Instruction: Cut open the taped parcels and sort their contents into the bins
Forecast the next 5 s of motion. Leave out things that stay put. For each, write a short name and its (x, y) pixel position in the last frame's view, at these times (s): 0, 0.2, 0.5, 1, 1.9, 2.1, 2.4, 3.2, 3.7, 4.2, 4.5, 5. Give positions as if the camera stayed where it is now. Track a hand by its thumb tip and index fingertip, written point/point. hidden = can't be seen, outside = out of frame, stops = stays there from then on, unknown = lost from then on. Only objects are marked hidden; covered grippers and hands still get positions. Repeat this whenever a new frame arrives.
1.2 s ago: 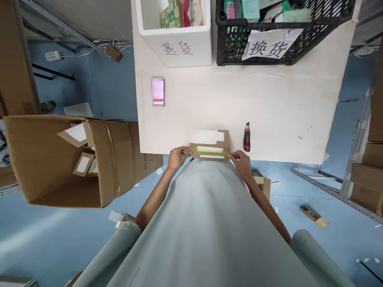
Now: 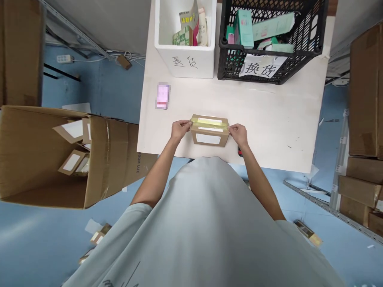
small taped cardboard parcel: (210, 130) (208, 138) (208, 138) (209, 137) (206, 137) (206, 136) (207, 136) (208, 138) stops
red and black utility knife: (240, 151) (240, 151) (239, 139) (237, 139) (193, 140) (191, 139) (192, 139) (236, 144) (238, 146) (241, 146) (236, 147) (231, 143)
left hand: (194, 122)/(191, 123) (194, 136)/(190, 135) (192, 137)/(190, 134) (191, 138)/(193, 131) (194, 140)/(194, 132) (194, 141)/(195, 132) (195, 140)/(195, 131) (193, 139)/(192, 132) (222, 141)/(223, 134) (226, 140)/(228, 134) stops
right hand: (228, 126)/(229, 129) (226, 140)/(227, 143) (238, 144)/(242, 143) (240, 142)/(242, 137) (205, 141)/(209, 141) (205, 141)/(209, 140) (211, 141)/(211, 141) (240, 147)/(243, 147) (236, 148)/(232, 147) (237, 153)/(236, 145) (234, 153)/(235, 145) (232, 150)/(234, 143)

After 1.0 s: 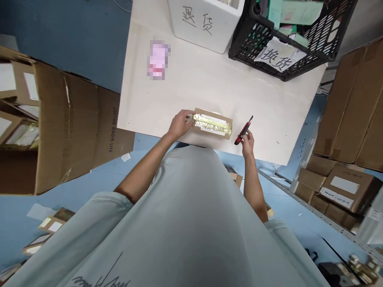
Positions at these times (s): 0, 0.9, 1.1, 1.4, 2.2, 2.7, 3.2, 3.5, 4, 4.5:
red and black utility knife: (244, 131) (200, 124) (198, 124) (200, 124) (244, 135) (247, 137) (255, 139) (249, 139) (245, 134) (244, 143)
left hand: (193, 121)/(195, 114) (196, 125)/(197, 115) (196, 125)/(198, 115) (196, 124)/(198, 115) (195, 123)/(194, 115) (226, 130)/(228, 123) (230, 130)/(231, 124) stops
right hand: (241, 133)/(242, 129) (210, 127)/(213, 128) (210, 127)/(213, 127) (218, 129)/(216, 128) (243, 138)/(244, 139) (236, 139)/(231, 137) (239, 144)/(238, 136) (237, 143)/(237, 136) (236, 141)/(236, 134) (236, 148)/(235, 144)

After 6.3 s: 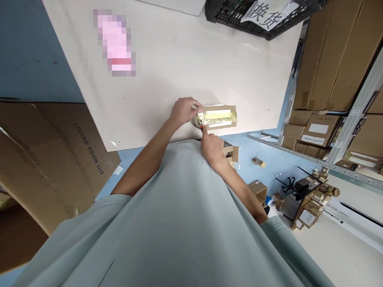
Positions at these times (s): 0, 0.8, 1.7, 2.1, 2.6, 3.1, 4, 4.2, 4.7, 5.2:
small taped cardboard parcel: (216, 117) (218, 117) (221, 116) (227, 115) (233, 111) (233, 114) (233, 113) (237, 112) (230, 115) (221, 116)
red and black utility knife: (202, 128) (224, 136) (245, 122) (252, 120) (247, 120) (231, 133) (234, 138) (251, 128) (250, 123) (239, 115)
left hand: (199, 110)/(202, 109) (200, 111)/(201, 109) (222, 122)/(220, 101) (233, 124)/(238, 98) (230, 130)/(227, 99) (225, 111)/(225, 106) (223, 109)/(222, 104) (231, 108)/(235, 102) (243, 125)/(234, 116) (227, 134)/(220, 115)
right hand: (208, 139)/(205, 125) (226, 141)/(221, 130) (247, 126)/(242, 117) (254, 123)/(250, 116) (249, 123)/(245, 114) (234, 137)/(230, 126) (237, 142)/(233, 130) (251, 133)/(250, 122) (251, 125)/(248, 118) (240, 117)/(234, 115)

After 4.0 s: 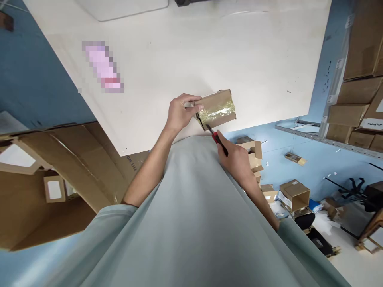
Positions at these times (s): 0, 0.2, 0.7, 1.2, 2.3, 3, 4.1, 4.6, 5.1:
small taped cardboard parcel: (216, 109) (219, 107) (212, 112) (199, 115) (214, 112) stops
red and black utility knife: (218, 140) (243, 124) (244, 117) (229, 109) (242, 122) (235, 122) (236, 115) (235, 116) (234, 127)
left hand: (201, 107)/(201, 101) (209, 104)/(213, 95) (230, 123)/(222, 112) (209, 135)/(200, 114) (232, 126)/(232, 110) (231, 126)/(227, 111) (231, 128)/(223, 112) (227, 121)/(223, 112) (223, 121)/(221, 115)
right hand: (221, 144)/(217, 130) (241, 131)/(243, 117) (243, 121)/(244, 110) (229, 112)/(226, 110) (244, 127)/(242, 112) (240, 133)/(237, 116) (244, 128)/(238, 110) (241, 133)/(235, 115) (242, 139)/(235, 127)

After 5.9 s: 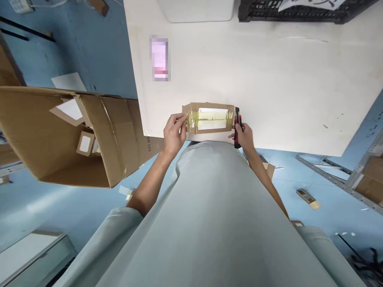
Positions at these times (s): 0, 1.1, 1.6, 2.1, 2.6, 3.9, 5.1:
small taped cardboard parcel: (209, 119) (209, 115) (212, 116) (214, 115) (214, 114) (221, 118) (227, 112)
red and black utility knife: (237, 128) (202, 120) (216, 121) (204, 120) (201, 118) (259, 131) (218, 129)
left hand: (186, 121)/(190, 113) (194, 120)/(198, 111) (195, 120)/(198, 111) (196, 119)/(197, 109) (195, 119)/(196, 109) (230, 134)/(242, 103) (213, 106)/(210, 101)
right hand: (236, 122)/(236, 127) (204, 123)/(213, 121) (225, 126)/(228, 124) (210, 122)/(214, 120) (216, 121)/(214, 121) (255, 132)/(250, 130) (221, 135)/(222, 121)

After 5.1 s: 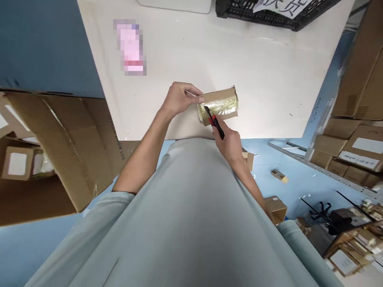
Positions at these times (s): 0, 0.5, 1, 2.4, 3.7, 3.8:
red and black utility knife: (215, 123) (206, 120) (203, 116) (200, 122) (255, 106) (256, 111)
left hand: (205, 100)/(200, 96) (203, 99)/(200, 94) (202, 98)/(200, 93) (203, 107)/(203, 103) (214, 121)/(197, 99) (213, 124)/(196, 99)
right hand: (216, 128)/(215, 115) (209, 127)/(210, 114) (206, 125)/(211, 110) (208, 136)/(210, 122) (240, 120)/(245, 106) (236, 118)/(238, 101)

